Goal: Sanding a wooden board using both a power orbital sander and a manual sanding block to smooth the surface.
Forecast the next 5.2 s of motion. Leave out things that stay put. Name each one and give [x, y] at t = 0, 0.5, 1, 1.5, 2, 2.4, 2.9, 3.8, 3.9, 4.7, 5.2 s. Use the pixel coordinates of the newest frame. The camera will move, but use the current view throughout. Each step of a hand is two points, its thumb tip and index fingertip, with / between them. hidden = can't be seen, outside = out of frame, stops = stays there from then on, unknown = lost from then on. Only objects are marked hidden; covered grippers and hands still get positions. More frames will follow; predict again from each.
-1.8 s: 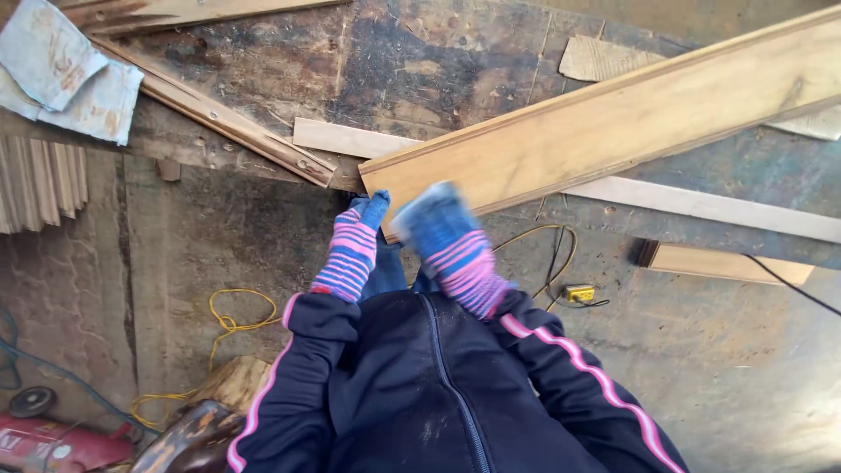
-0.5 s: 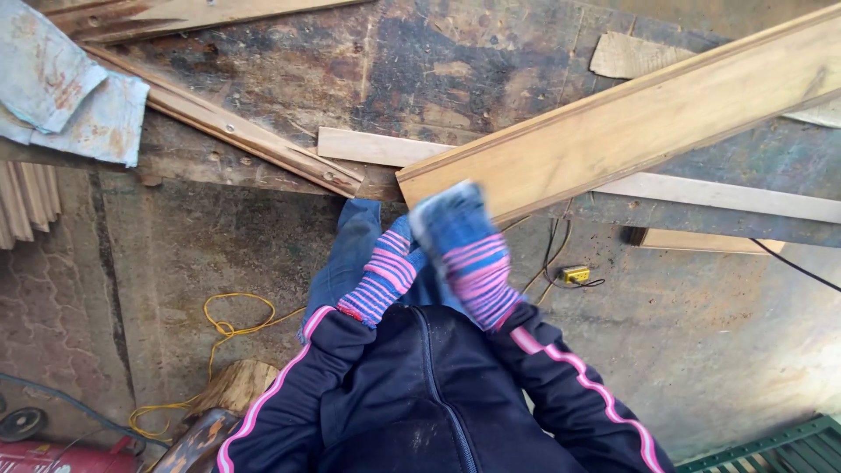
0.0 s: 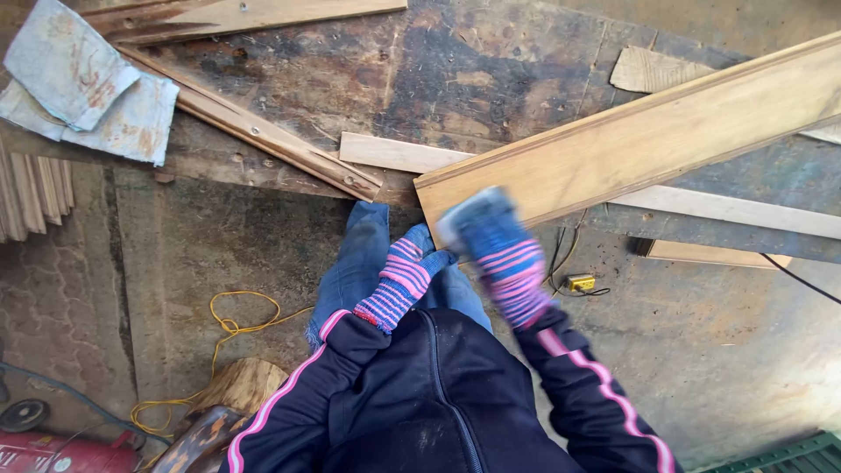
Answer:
wide light wooden board with grooved edges: [650, 141] [648, 141] [641, 140] [647, 136] [631, 122] [615, 124] [617, 137] [687, 124] [686, 116] [682, 129] [670, 138]
pale blue sandpaper pad: [473, 215] [527, 173] [527, 163] [415, 206] [436, 212] [453, 215] [485, 209] [553, 170] [665, 141] outside [831, 61]
left hand: [442, 253]/[441, 224] [442, 258]/[439, 230] [444, 256]/[441, 227] [436, 250]/[436, 228] [430, 165]/[420, 147] [425, 164]/[416, 146] [422, 150]/[413, 140] [520, 168]/[509, 117] [531, 178]/[519, 118] [643, 155]/[621, 90] [645, 158]/[618, 99]
right hand: [490, 249]/[465, 215] [517, 192]/[511, 163] [509, 189]/[507, 154] [428, 232]/[412, 197] [458, 236]/[441, 200] [449, 250]/[439, 218] [477, 243]/[470, 207] [541, 202]/[545, 169] [649, 156]/[654, 137] [807, 89]/[814, 65] [814, 76]/[825, 51]

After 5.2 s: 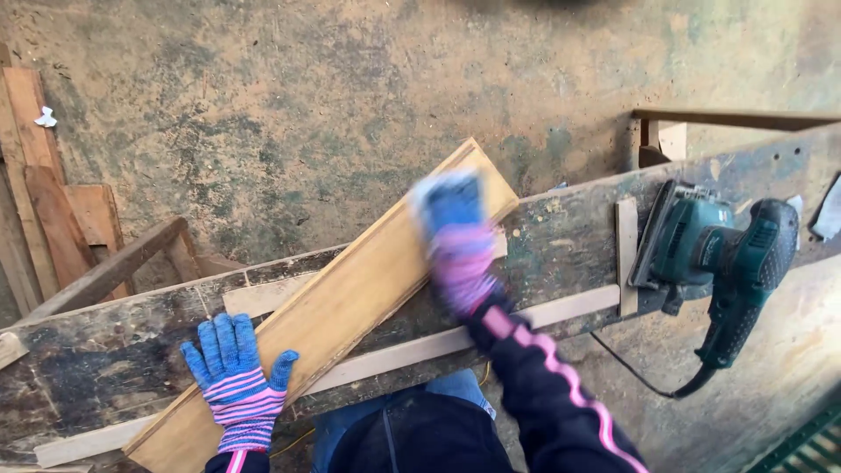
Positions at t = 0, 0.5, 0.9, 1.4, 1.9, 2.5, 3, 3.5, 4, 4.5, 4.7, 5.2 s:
wide light wooden board with grooved edges: [344, 302] [346, 295] [347, 294] [344, 293] [343, 295] [326, 310] [324, 317] [325, 317] [312, 322] [309, 327] [310, 323] [317, 325]
pale blue sandpaper pad: [445, 198] [399, 271] [448, 248] [495, 211] [477, 184] [393, 207] [403, 205] [476, 177] [467, 189] [423, 266] [459, 242] [447, 253]
left hand: [294, 353]/[240, 317] [296, 349]/[244, 312] [296, 347]/[243, 309] [293, 344]/[240, 308] [292, 346]/[240, 308] [295, 346]/[242, 308] [290, 349]/[237, 313] [256, 341]/[209, 321] [250, 346]/[201, 326] [247, 347]/[203, 326] [243, 347]/[195, 329] [250, 347]/[203, 328]
right hand: [433, 219]/[434, 192] [433, 250]/[427, 226] [444, 269]/[434, 249] [484, 229]/[482, 212] [449, 213]/[447, 190] [408, 206]/[407, 189] [395, 229]/[392, 208] [467, 189]/[460, 175] [468, 207]/[448, 185] [422, 291]/[406, 259] [431, 278]/[423, 253] [435, 277]/[430, 251]

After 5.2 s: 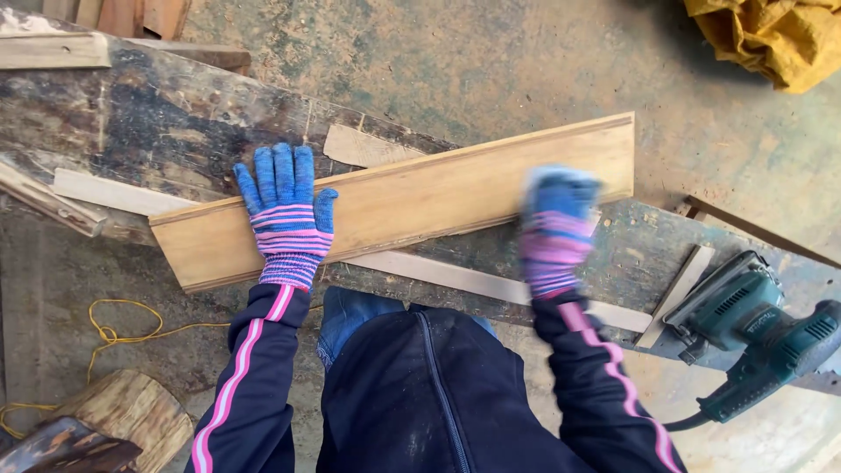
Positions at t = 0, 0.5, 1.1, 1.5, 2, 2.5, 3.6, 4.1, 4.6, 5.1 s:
wide light wooden board with grooved edges: [405, 202] [407, 201] [402, 201] [400, 203] [391, 208] [408, 201] [349, 223] [352, 218] [369, 208] [372, 210]
pale blue sandpaper pad: [561, 191] [552, 195] [398, 230] [465, 213] [473, 203] [545, 178] [382, 246] [353, 252] [355, 228] [497, 187]
left hand: [333, 192]/[301, 148] [335, 195]/[302, 151] [333, 197]/[299, 151] [335, 197]/[299, 152] [322, 198]/[288, 154] [308, 218]/[272, 168] [258, 232]/[202, 183] [257, 226]/[199, 176] [259, 217]/[209, 172] [247, 218]/[206, 173]
right hand: [535, 210]/[543, 183] [522, 211]/[530, 195] [411, 251]/[401, 227] [465, 236]/[458, 204] [454, 221]/[460, 194] [533, 195]/[528, 170] [370, 261]/[365, 241] [343, 260]/[343, 236] [349, 253]/[345, 220] [470, 217]/[485, 173]

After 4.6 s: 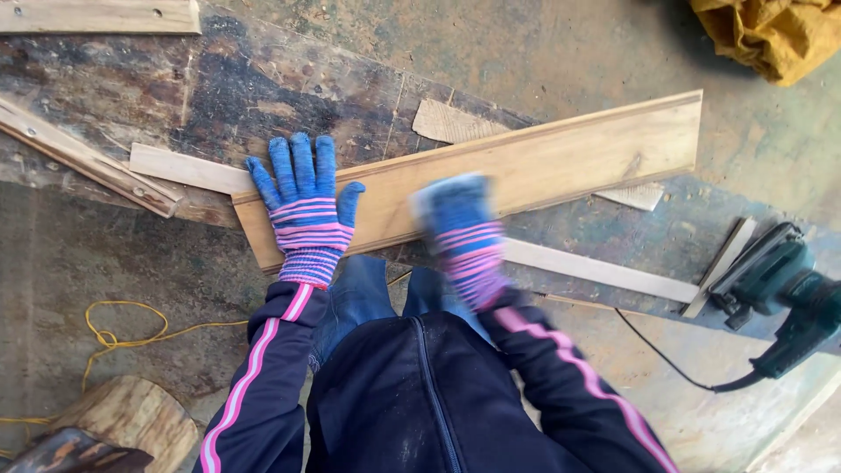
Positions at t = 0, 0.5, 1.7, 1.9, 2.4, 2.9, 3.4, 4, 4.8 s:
wide light wooden board with grooved edges: [484, 176] [478, 181] [504, 180] [505, 178] [502, 177] [503, 177] [518, 180] [521, 189] [503, 97]
pale blue sandpaper pad: [449, 201] [588, 160] [569, 146] [563, 148] [529, 156] [536, 192] [570, 196] [684, 248] [725, 260]
left hand: [362, 187]/[320, 137] [348, 188]/[316, 138] [466, 176]/[448, 127] [466, 175]/[450, 126] [468, 173]/[451, 127] [464, 174]/[448, 127] [497, 226]/[464, 128] [482, 223]/[449, 168] [484, 105]/[473, 81]
right hand: [439, 227]/[441, 193] [556, 191]/[578, 147] [554, 159]/[562, 132] [554, 166]/[560, 135] [530, 176]/[528, 141] [541, 207]/[543, 175] [560, 204]/[573, 180] [678, 255]/[686, 246] [722, 207]/[742, 186]

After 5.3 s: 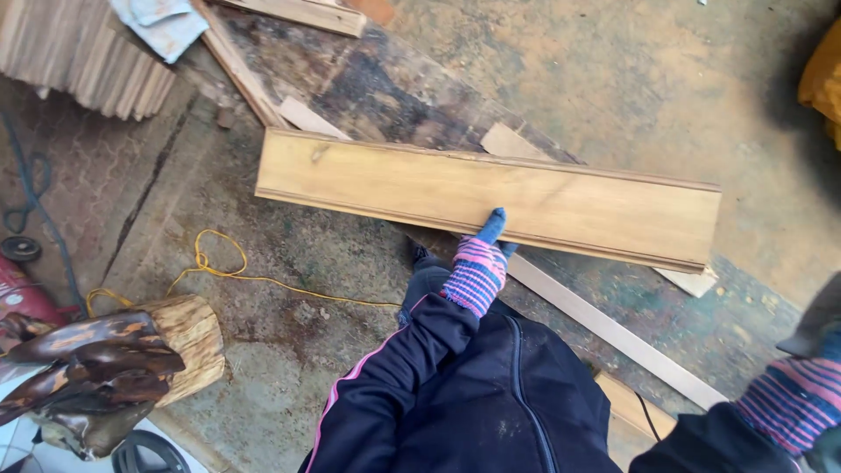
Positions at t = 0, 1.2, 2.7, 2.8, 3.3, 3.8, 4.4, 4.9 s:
wide light wooden board with grooved edges: [486, 198] [487, 178] [491, 181] [490, 184] [494, 179] [474, 178] [489, 180] [484, 175]
pale blue sandpaper pad: [811, 334] [498, 188] [613, 216] [676, 236] [693, 187] [639, 197] [710, 203] [684, 192]
left hand: [492, 231]/[485, 215] [462, 164]/[462, 110] stops
right hand: [826, 306]/outside [484, 202]/[500, 173] [599, 219]/[610, 216] [639, 232]/[645, 230] [671, 189]/[680, 171] [662, 193]/[673, 180] [694, 201]/[706, 186] [666, 187]/[676, 180]

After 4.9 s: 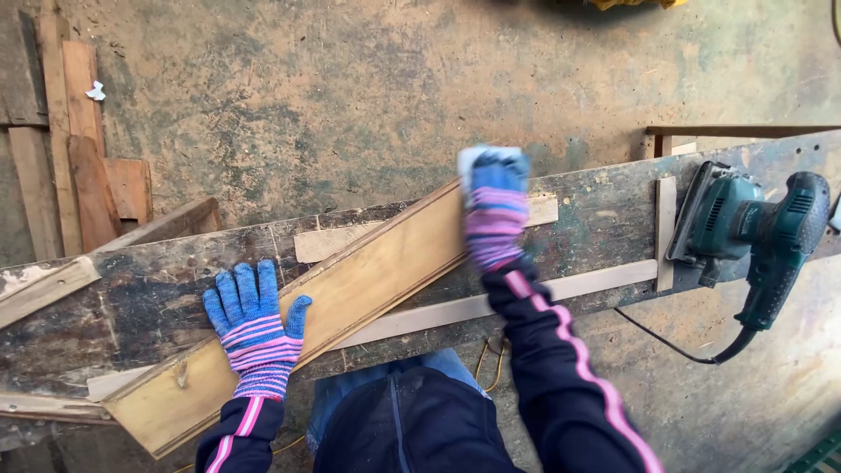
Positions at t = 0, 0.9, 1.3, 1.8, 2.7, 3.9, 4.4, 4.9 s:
wide light wooden board with grooved edges: [331, 296] [334, 298] [326, 299] [313, 308] [321, 296] [322, 299] [327, 293] [325, 291]
pale blue sandpaper pad: [491, 172] [449, 197] [460, 183] [464, 168] [504, 173] [468, 226] [488, 195] [505, 172]
right hand: [476, 179]/[478, 166] [434, 213]/[429, 193] [456, 200]/[447, 184] [457, 183]/[453, 162] [487, 188]/[486, 170] [476, 223]/[479, 199] [476, 199]/[474, 191] [488, 181]/[491, 163]

